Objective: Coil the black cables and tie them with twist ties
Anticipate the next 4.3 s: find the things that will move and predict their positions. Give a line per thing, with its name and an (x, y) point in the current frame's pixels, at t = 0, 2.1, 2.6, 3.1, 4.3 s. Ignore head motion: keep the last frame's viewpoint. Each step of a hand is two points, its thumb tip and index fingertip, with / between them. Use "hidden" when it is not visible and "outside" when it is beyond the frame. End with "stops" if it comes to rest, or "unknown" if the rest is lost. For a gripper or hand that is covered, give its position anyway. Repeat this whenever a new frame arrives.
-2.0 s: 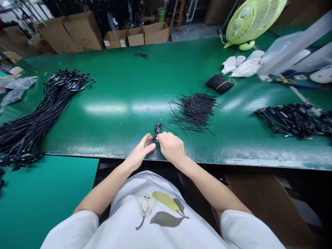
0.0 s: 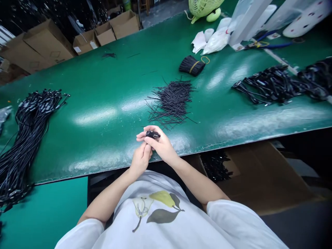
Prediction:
bunch of long black cables: (27, 142) (30, 141) (40, 138) (25, 135) (62, 139)
left hand: (151, 144)/(153, 149) (20, 145)/(11, 146) (41, 126)/(34, 128) (23, 123)/(15, 126) (73, 150)/(65, 140)

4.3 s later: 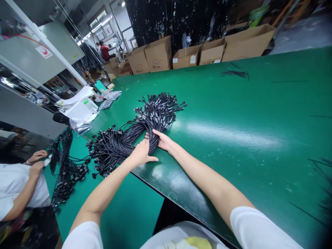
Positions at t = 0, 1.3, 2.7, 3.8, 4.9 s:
bunch of long black cables: (148, 135) (176, 170) (206, 137) (211, 135) (211, 135)
black cable: hidden hidden hidden (282, 178) outside
left hand: (156, 155)/(152, 139) (147, 172)/(177, 186) (191, 143)/(191, 142) (229, 193)/(226, 193) outside

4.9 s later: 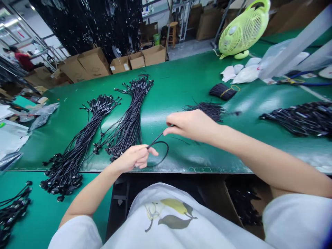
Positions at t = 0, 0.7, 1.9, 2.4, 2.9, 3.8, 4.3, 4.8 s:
black cable: (160, 142) (140, 128) (153, 150) (155, 149) (156, 162) (164, 166) (168, 171) (176, 160)
left hand: (145, 147)/(153, 153) (127, 133)/(135, 134) (151, 155)/(155, 161) (144, 148)/(149, 160) (162, 169)/(163, 168) (163, 168)/(171, 173) (169, 167)/(173, 175) (172, 165)/(172, 172)
right hand: (165, 131)/(171, 128) (174, 164)/(177, 166) (154, 153)/(158, 152) (162, 142)/(162, 150) (153, 156)/(146, 159) (160, 147)/(160, 159) (166, 141)/(165, 146) (177, 148)/(172, 148)

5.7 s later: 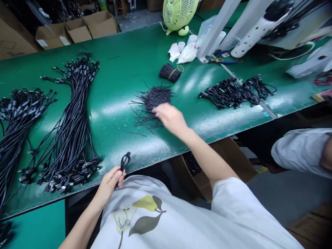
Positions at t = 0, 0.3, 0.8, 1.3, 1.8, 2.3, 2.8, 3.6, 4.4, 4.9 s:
bunch of long black cables: (76, 121) (76, 121) (76, 121) (76, 121) (76, 121) (76, 121) (76, 121) (76, 121) (63, 122) (67, 119)
black cable: (124, 165) (125, 163) (123, 150) (113, 167) (119, 159) (110, 153) (110, 156) (183, 108) hidden hidden
black twist tie: hidden (168, 99) (120, 157) (117, 157) (115, 156) (112, 156) (111, 159) hidden hidden hidden
left hand: (125, 171)/(126, 176) (124, 169)/(128, 173) (121, 158)/(125, 148) (116, 172)/(122, 171) (122, 172)/(124, 156) (100, 167)/(121, 169) (113, 166)/(116, 152) (113, 164)/(112, 152) (41, 140)/(35, 139) (81, 145)/(76, 138)
right hand: (155, 121)/(154, 120) (168, 99)/(166, 100) (126, 162)/(125, 162) (116, 181)/(113, 178) (120, 167)/(123, 169) (112, 160)/(119, 164) (111, 158)/(117, 163) (178, 112)/(179, 114) (118, 130)/(115, 123) unknown

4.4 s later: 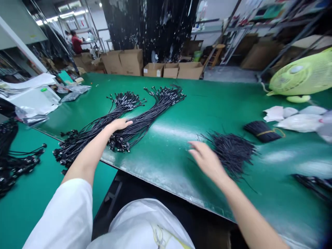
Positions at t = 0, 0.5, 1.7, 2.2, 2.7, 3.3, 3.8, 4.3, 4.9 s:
black cable: hidden hidden hidden (137, 106) (155, 107) (150, 138) (161, 152) (170, 162) (171, 177)
left hand: (132, 123)/(127, 120) (147, 140)/(146, 134) (124, 120)/(127, 119) (121, 110)/(123, 113) (116, 112)/(116, 114) (133, 134)/(139, 137) (160, 150)/(162, 153) (163, 157)/(163, 174) (164, 183)/(161, 196)

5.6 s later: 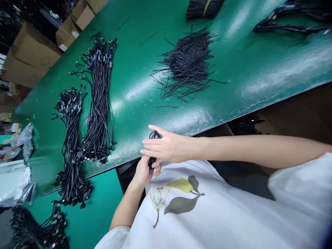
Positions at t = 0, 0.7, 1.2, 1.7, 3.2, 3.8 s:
black cable: (154, 149) (158, 143) (161, 139) (158, 135) (146, 131) (140, 146)
black twist tie: hidden hidden hidden (217, 80) (144, 136) (140, 144)
left hand: (152, 149)/(156, 160) (167, 150)/(166, 160) (160, 143)/(165, 146) (157, 139)/(163, 143) (147, 139)/(147, 128) (126, 139)/(147, 142)
right hand: (153, 153)/(145, 151) (166, 149)/(171, 149) (218, 74)/(214, 77) (220, 78)/(217, 78) (148, 138)/(150, 140) (144, 144)/(147, 147)

